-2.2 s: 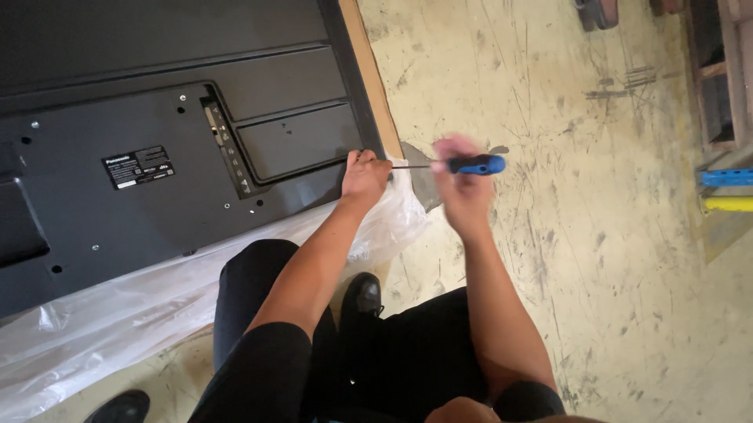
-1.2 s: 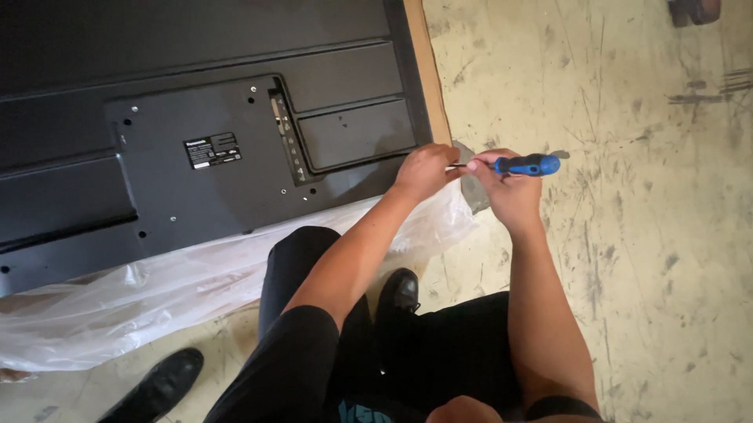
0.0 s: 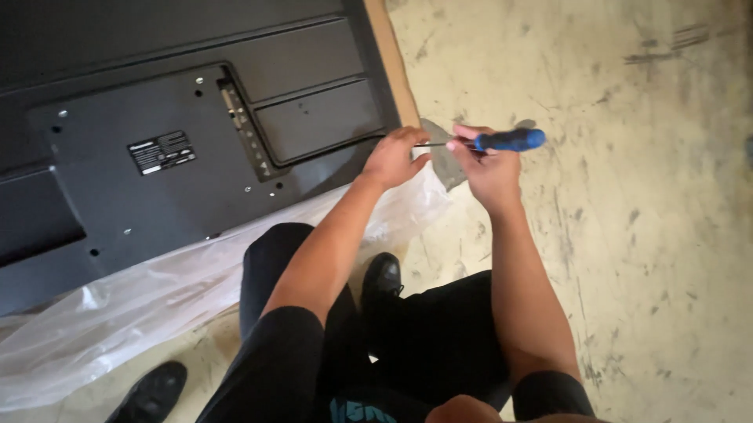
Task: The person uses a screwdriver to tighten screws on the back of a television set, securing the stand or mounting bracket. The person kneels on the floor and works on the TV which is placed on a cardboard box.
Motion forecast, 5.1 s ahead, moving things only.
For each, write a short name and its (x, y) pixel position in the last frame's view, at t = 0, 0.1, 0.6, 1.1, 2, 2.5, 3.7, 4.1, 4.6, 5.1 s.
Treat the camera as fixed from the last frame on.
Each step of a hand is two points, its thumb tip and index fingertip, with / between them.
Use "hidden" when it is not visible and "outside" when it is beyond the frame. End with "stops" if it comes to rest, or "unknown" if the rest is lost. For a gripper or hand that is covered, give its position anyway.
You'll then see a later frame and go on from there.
blue and black screwdriver: (480, 142) (479, 140) (476, 141) (473, 143) (530, 105) (499, 104) (330, 135) (495, 127) (494, 163) (506, 174)
left hand: (431, 156)/(431, 140) (421, 152)/(433, 140) (419, 157)/(426, 144) (412, 157)/(409, 146) (360, 132)/(363, 124) (303, 117)/(298, 100) (274, 188)/(277, 173) (228, 229)/(219, 178) (238, 227)/(199, 174) (240, 225)/(200, 175)
right hand: (451, 143)/(458, 130) (454, 143)/(457, 129) (445, 142)/(454, 126) (436, 137)/(438, 130) (491, 106)/(482, 94) (458, 106)/(451, 97) (303, 151)/(293, 146) (452, 128)/(445, 134) (464, 156)/(462, 154) (469, 165)/(468, 159)

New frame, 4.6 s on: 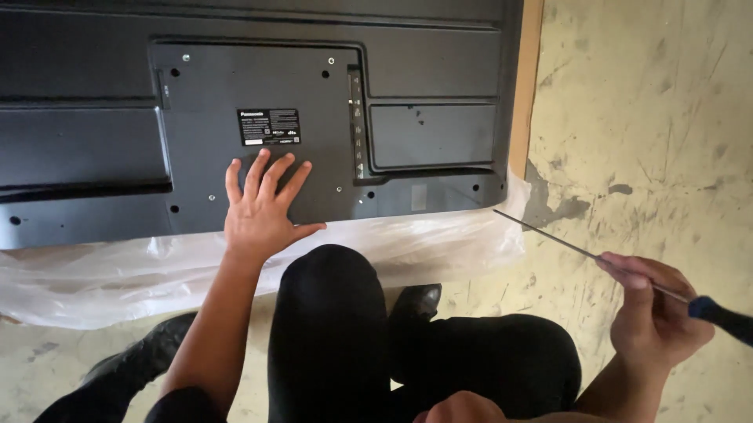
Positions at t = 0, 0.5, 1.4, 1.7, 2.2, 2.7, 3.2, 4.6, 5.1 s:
blue and black screwdriver: (671, 294) (683, 312) (553, 140) (430, 64) outside outside (353, 10) (322, 11) (326, 4)
left hand: (324, 228)/(307, 165) (327, 226)/(307, 165) (213, 202)/(152, 167) (207, 200)/(146, 168) (308, 95)/(311, 55) (316, 73)/(324, 60) (311, 71)/(323, 60) (315, 54)/(326, 47) (325, 58)/(323, 56)
right hand: (631, 268)/(626, 261) (632, 279)/(634, 272) (488, 129)/(476, 109) (382, 73)/(374, 58) (339, 19)/(336, 33) (326, 36)/(327, 41) (337, 46)/(336, 48) unknown

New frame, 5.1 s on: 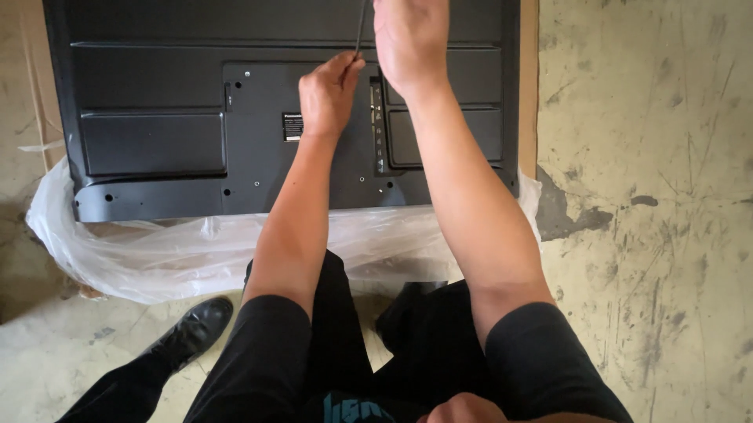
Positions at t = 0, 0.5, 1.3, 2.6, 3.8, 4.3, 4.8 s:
blue and black screwdriver: (361, 24) (368, 25) (347, 12) (360, 25) (364, 30) (373, 30) (480, 34)
left hand: (360, 63)/(358, 63) (363, 65)/(363, 31) (354, 41)/(358, 43) (354, 67)/(361, 58) (369, 74)/(355, 59) (338, 90)/(342, 69) (410, 118)/(410, 118)

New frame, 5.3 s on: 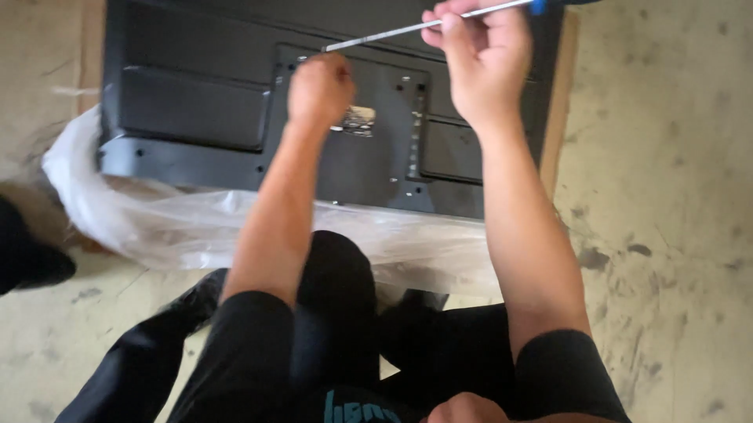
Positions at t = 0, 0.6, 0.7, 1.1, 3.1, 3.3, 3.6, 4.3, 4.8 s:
blue and black screwdriver: (482, 12) (303, 15) (289, 22) (287, 27) (279, 12) (278, 16) (283, 15) (268, 25) (259, 34)
left hand: (344, 83)/(349, 80) (294, 97)/(281, 65) (294, 98)/(281, 66) (285, 69)/(289, 54) (293, 41)/(265, 49) (300, 42)/(268, 45) (283, 60)/(297, 29) (277, 52)/(280, 10) (299, 55)/(268, 33)
right hand: (451, 12)/(455, 12) (293, 26)/(288, 26) (286, 23)/(280, 25) (273, 7)/(274, 15) unknown

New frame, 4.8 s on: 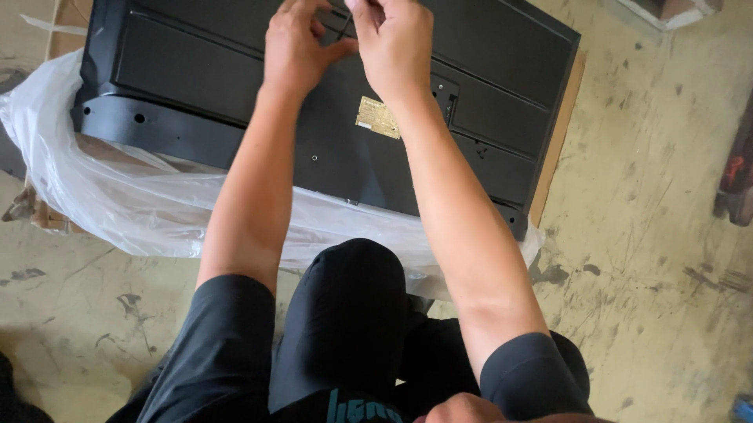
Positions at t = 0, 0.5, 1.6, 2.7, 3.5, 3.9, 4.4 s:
blue and black screwdriver: (348, 21) (402, 17) (630, 182) (331, 173) (320, 133) (317, 149) (331, 142)
left hand: (354, 45)/(326, 15) (340, 60)/(342, 31) (243, 138)/(232, 116) (288, 168)/(278, 166) (288, 168)/(289, 150) (280, 164)/(289, 156) (289, 160)/(287, 158)
right hand: outside/(360, 15) outside (516, 169)/(509, 169) (294, 173)/(285, 173) (279, 160)/(273, 161) (274, 167)/(273, 163) (278, 163)/(278, 159)

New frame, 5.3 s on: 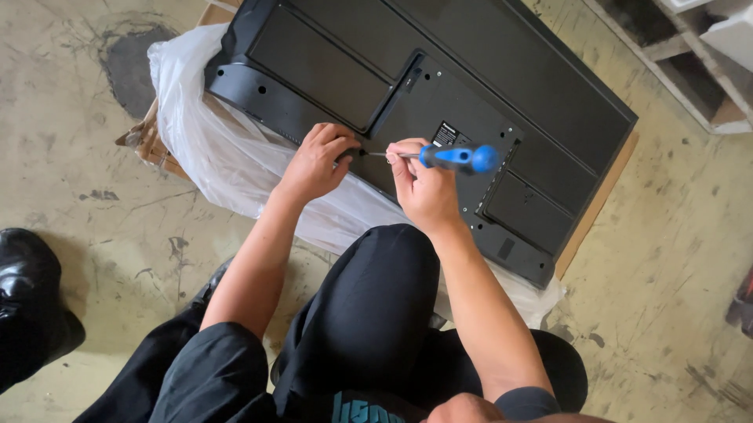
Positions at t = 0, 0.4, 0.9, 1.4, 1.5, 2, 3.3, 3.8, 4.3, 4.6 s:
blue and black screwdriver: (429, 156) (422, 143) (427, 153) (419, 162) (410, 163) (434, 165) (406, 151) (407, 174) (404, 177) (431, 167)
left hand: (352, 157)/(357, 147) (370, 155)/(369, 148) (366, 153)/(368, 148) (374, 159)/(382, 152) (374, 157)/(381, 152) (380, 157)/(383, 150) (379, 154)/(391, 130) (370, 156)/(368, 147) (363, 158)/(362, 155) (372, 161)/(376, 141)
right hand: (392, 153)/(390, 154) (387, 145)/(388, 146) (390, 148)/(389, 149) (382, 150)/(379, 145) (392, 159)/(401, 119) (449, 191)/(443, 132) (389, 149)/(386, 145) (382, 152)/(385, 147) (381, 155)/(379, 143) (390, 151)/(384, 134)

